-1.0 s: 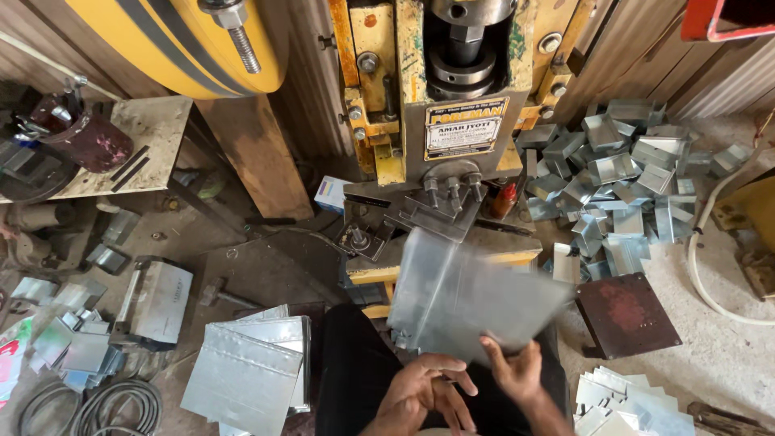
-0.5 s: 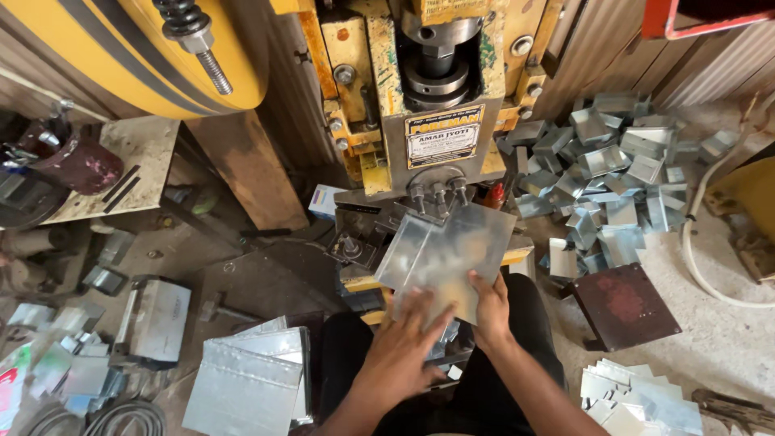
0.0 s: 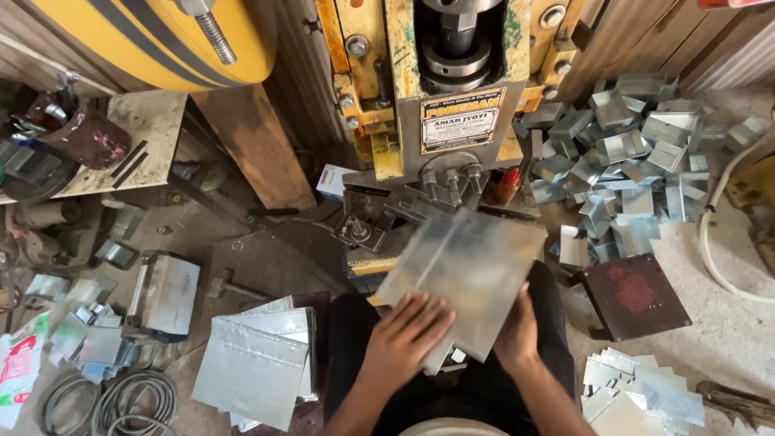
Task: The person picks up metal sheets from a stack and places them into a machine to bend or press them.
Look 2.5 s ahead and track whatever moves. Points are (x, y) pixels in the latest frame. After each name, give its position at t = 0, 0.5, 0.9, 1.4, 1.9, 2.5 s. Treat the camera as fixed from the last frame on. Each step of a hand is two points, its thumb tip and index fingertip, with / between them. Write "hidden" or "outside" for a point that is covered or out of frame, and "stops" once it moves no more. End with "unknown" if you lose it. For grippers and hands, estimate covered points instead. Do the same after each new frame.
notched metal sheet: (463, 281) (441, 270) (454, 251) (517, 262) (700, 386) outside
rectangular metal sheet: (251, 372) (251, 372) (251, 372) (226, 367) (243, 367) (428, 302)
left hand: (428, 331)/(437, 308) (435, 318)/(431, 301) (447, 281)/(439, 267) (296, 328)/(275, 333) (226, 387)/(227, 395) (385, 304)/(394, 300)
right hand: (513, 286)/(488, 273) (486, 287)/(489, 268) (495, 250)/(499, 233) (559, 288)/(566, 268) (652, 382)/(664, 380) (487, 349)/(479, 329)

